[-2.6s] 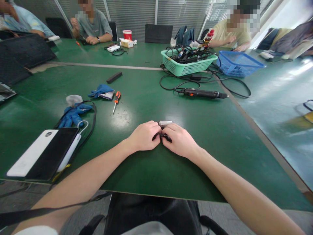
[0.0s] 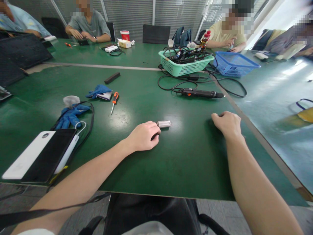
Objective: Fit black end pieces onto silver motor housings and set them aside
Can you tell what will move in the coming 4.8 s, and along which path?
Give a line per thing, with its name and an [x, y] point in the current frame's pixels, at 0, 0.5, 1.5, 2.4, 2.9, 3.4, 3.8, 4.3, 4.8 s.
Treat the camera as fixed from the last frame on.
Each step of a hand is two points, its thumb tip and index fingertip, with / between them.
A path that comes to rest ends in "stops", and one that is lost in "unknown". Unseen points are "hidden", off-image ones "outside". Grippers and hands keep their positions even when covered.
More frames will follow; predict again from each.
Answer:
silver motor with black end piece: [221, 116] [222, 115] [218, 125] [216, 123] [223, 114] [228, 125] stops
silver motor with black end piece: [164, 124] [164, 124] [163, 127] [164, 127] [164, 127] [160, 127] [163, 129] [164, 132] [164, 134]
left hand: [157, 136]/[158, 136] [157, 136]/[158, 136] [156, 130]/[157, 127] [158, 131]/[157, 126] [157, 131]/[157, 127] [157, 130]/[156, 128] [158, 133]/[158, 131] [157, 133]/[158, 132] [157, 135]/[156, 135]
right hand: [215, 116]/[218, 120] [216, 116]/[219, 118] [164, 131]/[160, 124] [217, 127]/[217, 128] [215, 122]/[220, 114] [161, 132]/[155, 125] [163, 131]/[159, 129] [163, 134]/[159, 131] [162, 136]/[160, 134]

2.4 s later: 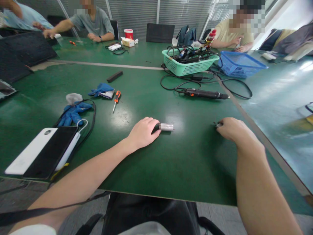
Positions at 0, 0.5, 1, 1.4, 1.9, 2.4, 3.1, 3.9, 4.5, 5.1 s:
silver motor with black end piece: [220, 125] [228, 116] [234, 128] stops
silver motor with black end piece: [166, 127] [166, 128] [162, 128] [165, 129] [165, 133] stops
left hand: [159, 131]/[159, 127] [159, 131]/[159, 127] [159, 131]/[158, 128] [159, 134]/[160, 131] [158, 133]/[159, 132] [159, 135]/[158, 135] stops
right hand: [221, 129]/[220, 130] [219, 124]/[225, 116] [163, 132]/[157, 125] [164, 132]/[161, 129] [165, 135]/[160, 131] [164, 136]/[162, 134] stops

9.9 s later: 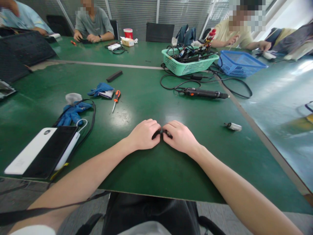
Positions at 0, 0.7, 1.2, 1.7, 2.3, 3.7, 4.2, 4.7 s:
silver motor with black end piece: [234, 127] [234, 127] hidden hidden [168, 133] [172, 132] [166, 138] [167, 139]
silver motor with black end piece: [167, 133] [207, 116] [219, 115] [211, 119] [169, 123] [162, 123] [165, 125] [165, 125]
left hand: [159, 135]/[158, 134] [158, 135]/[160, 133] [158, 135]/[160, 133] [158, 135]/[160, 133] [159, 137]/[159, 135] [159, 127]/[156, 124] [159, 130]/[159, 124] [155, 131]/[159, 127]
right hand: [165, 133]/[164, 134] [203, 116]/[203, 116] [208, 114]/[219, 116] [203, 118]/[213, 122] [166, 136]/[166, 132] [174, 135]/[167, 128] [165, 143]/[161, 134] [166, 143]/[163, 136]

